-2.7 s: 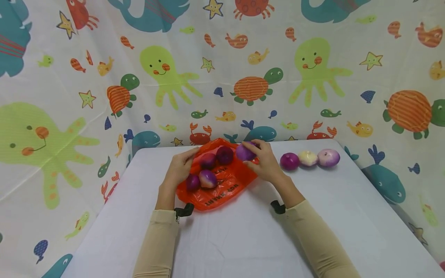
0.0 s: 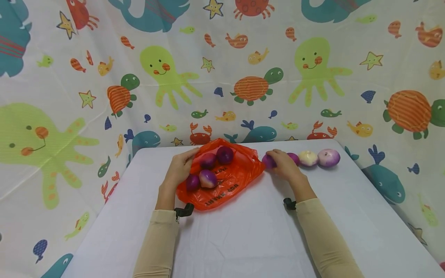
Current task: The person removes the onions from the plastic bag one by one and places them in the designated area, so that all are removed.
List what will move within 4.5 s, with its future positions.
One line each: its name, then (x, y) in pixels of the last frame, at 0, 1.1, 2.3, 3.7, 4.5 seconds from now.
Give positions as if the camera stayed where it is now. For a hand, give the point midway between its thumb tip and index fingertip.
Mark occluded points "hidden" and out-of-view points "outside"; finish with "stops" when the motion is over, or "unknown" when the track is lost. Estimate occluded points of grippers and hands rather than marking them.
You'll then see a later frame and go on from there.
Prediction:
right hand: (265, 162) (258, 150) (226, 160) (208, 173) (201, 179)

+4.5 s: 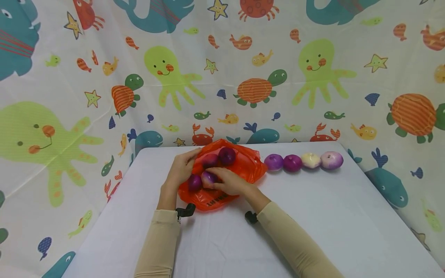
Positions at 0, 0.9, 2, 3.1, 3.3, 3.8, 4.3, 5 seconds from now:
purple and white onion: (209, 179) (211, 179) (236, 163) (261, 158) (265, 158) (279, 158) (291, 158) (315, 159)
right hand: (203, 179) (203, 182) (227, 165) (252, 159) (256, 158) (271, 158) (283, 159) (307, 160)

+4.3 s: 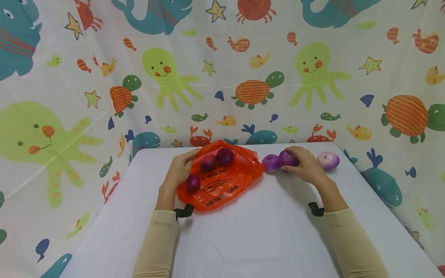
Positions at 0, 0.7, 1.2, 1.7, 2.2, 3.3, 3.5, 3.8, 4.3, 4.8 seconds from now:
purple and white onion: (289, 158) (312, 160) (322, 162) (331, 165) (334, 170) (338, 174) stops
right hand: (280, 160) (304, 160) (315, 161) (325, 165) (329, 171) (334, 176) (335, 174) (326, 165) (294, 145) (256, 150)

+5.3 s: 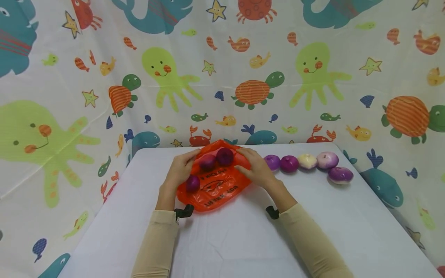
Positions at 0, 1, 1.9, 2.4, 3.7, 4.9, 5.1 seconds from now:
dark purple onion: (225, 157) (225, 157) (224, 158) (222, 161) (228, 166) (259, 159) (264, 158)
right hand: (231, 159) (218, 161) (217, 161) (216, 162) (222, 165) (253, 161) (259, 160)

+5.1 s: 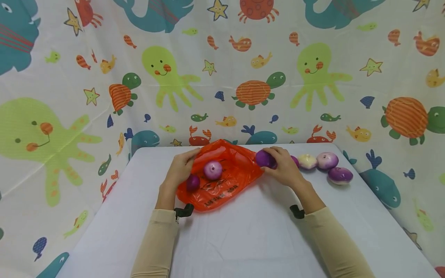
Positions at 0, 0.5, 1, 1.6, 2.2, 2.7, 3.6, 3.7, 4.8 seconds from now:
dark purple onion: (265, 158) (281, 159) (292, 160) (306, 166) (312, 173) (314, 176) (316, 176) stops
right hand: (259, 160) (274, 159) (287, 159) (300, 168) (307, 176) (308, 177) (309, 177) (308, 177) (268, 147)

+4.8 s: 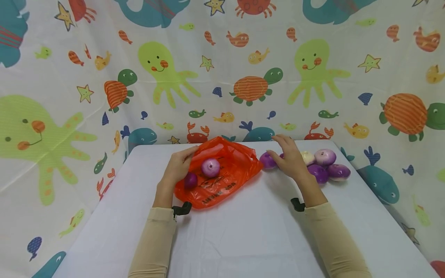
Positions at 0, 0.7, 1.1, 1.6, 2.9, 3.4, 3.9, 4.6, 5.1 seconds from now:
pale pink-purple onion: (210, 168) (210, 168) (210, 168) (210, 168) (210, 168) (210, 169) (210, 168) (211, 167) (221, 164)
right hand: (266, 145) (243, 149) (229, 155) (219, 161) (207, 169) (201, 171) (200, 167) (204, 168) (214, 166)

